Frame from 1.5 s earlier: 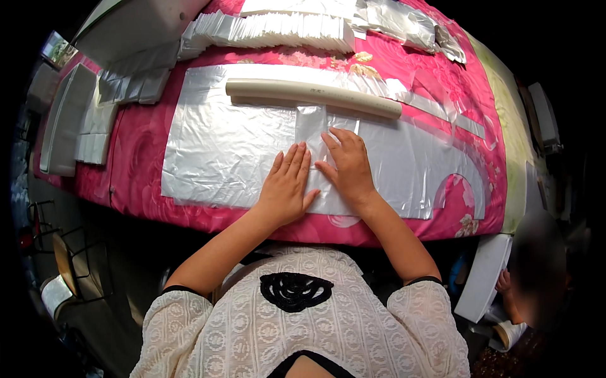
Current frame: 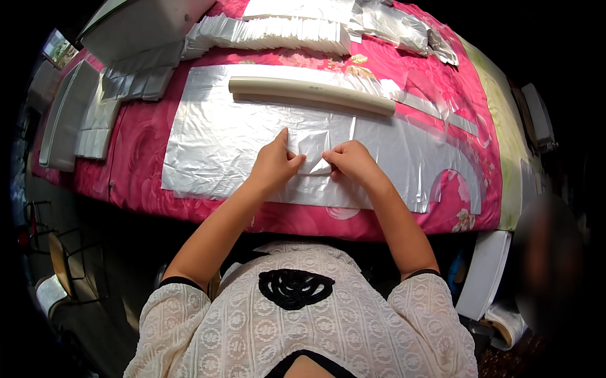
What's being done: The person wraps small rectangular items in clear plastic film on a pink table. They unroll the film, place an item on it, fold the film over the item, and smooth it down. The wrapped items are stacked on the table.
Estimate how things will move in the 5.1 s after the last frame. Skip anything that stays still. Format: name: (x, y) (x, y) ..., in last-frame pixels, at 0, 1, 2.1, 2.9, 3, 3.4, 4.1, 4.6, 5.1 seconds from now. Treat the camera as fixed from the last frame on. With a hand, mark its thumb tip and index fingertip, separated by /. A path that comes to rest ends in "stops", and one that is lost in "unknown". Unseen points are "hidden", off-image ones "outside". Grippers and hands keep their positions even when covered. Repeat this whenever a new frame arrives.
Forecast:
beige plastic pipe: (314, 92) (314, 92) (314, 92) (305, 95) (316, 102) (347, 140) (364, 147) (366, 141) (366, 141)
small folded plastic bag: (313, 153) (311, 151) (287, 143) (364, 53) stops
clear plastic film sheet: hidden hidden hidden (310, 142) (310, 142) (310, 142) (356, 146) (326, 155) (314, 159)
left hand: (301, 158)/(286, 135) (330, 180)/(310, 129) (246, 225)/(244, 203) (262, 218)/(265, 196) (276, 209)/(279, 184) (344, 186)/(346, 144) (355, 198)/(360, 158) (305, 167)/(306, 168) (314, 182)/(293, 180)
right hand: (323, 154)/(328, 168) (335, 168)/(344, 160) (311, 135)/(311, 132) (355, 118)/(358, 93) (366, 138)/(370, 112) (368, 178)/(375, 152) (443, 165)/(450, 167) (316, 236)/(303, 189) (299, 244)/(284, 229)

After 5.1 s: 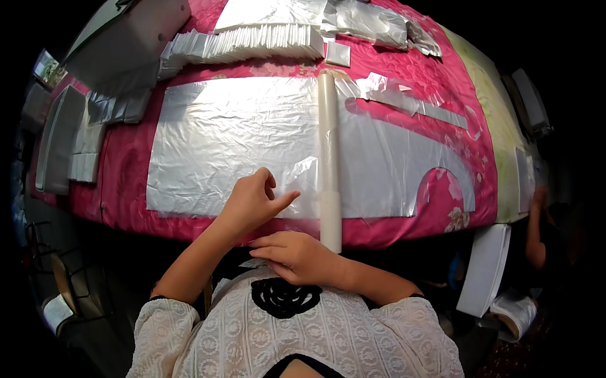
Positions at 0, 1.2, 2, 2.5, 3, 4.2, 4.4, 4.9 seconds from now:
beige plastic pipe: (329, 156) (329, 156) (336, 155) (347, 162) stops
clear plastic film sheet: (289, 170) (288, 164) (273, 152) (279, 147) (279, 147) (271, 135) (262, 137) (255, 151)
left hand: (290, 194)/(271, 193) (258, 183)/(257, 186) (199, 164)/(197, 167) (271, 160)/(279, 139) (327, 187)/(327, 150) (336, 187)/(333, 151) (331, 187)/(328, 152) (252, 168)/(227, 133)
right hand: (276, 258)/(260, 244) (417, 176)/(417, 153) (332, 248)/(346, 246) (341, 251)/(355, 251) (336, 187)/(354, 192) (182, 141)/(199, 90) (168, 171)/(172, 116) (215, 115)/(222, 100)

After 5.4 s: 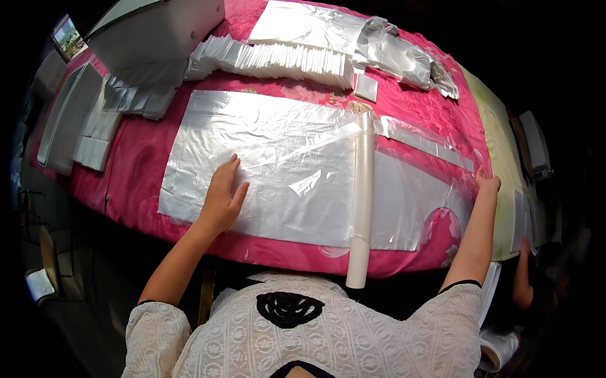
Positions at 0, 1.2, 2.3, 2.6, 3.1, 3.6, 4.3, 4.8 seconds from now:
beige plastic pipe: (364, 194) (194, 166) (273, 191) (280, 200) (255, 241) (256, 249) (244, 267) (305, 203)
clear plastic film sheet: (284, 170) (197, 154) (283, 169) (293, 174) (292, 191) (284, 211) (361, 169) (309, 179)
left hand: (243, 184)/(235, 161) (196, 245)/(177, 228) (258, 273)/(267, 248) (251, 276)/(268, 255) (237, 273)/(248, 277) (231, 277)/(246, 287) (223, 298)/(227, 291) (293, 229)/(304, 204)
right hand: (491, 166)/(483, 163) (181, 193)/(172, 173) (272, 156)/(279, 152) (285, 154)/(289, 153) (336, 129)/(337, 128) (318, 158)/(324, 163) (406, 133)/(408, 138) (339, 130)/(343, 131)

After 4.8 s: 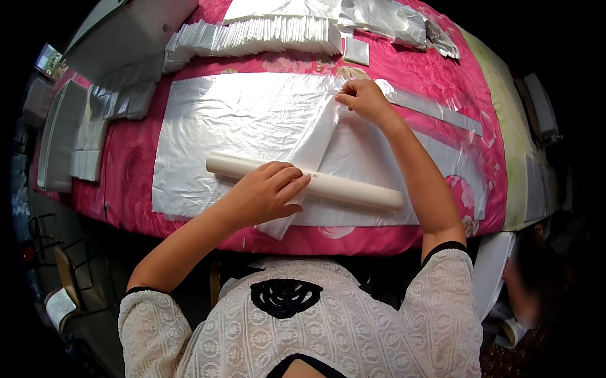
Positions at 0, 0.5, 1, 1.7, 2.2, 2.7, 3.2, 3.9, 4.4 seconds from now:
beige plastic pipe: (305, 181) (304, 179) (401, 122) (316, 97) stops
clear plastic film sheet: (309, 154) (306, 158) (310, 162) (308, 168) (307, 192) (309, 173) (307, 156) (309, 156) (309, 197)
left hand: (292, 210)/(302, 183) (306, 262)/(311, 212) (300, 262)/(317, 215) (305, 253)/(325, 231) (291, 256)/(310, 241) (294, 204)/(298, 173) (314, 213)/(307, 169) (293, 192)/(297, 187) (289, 228)/(305, 203)
right hand: (336, 99)/(341, 99) (324, 128)/(324, 114) (401, 140)/(409, 124) (318, 104)/(313, 86) (321, 219)/(302, 202) (322, 190)/(321, 186) (318, 173)/(323, 179) (331, 169)/(314, 147) (324, 200)/(311, 192)

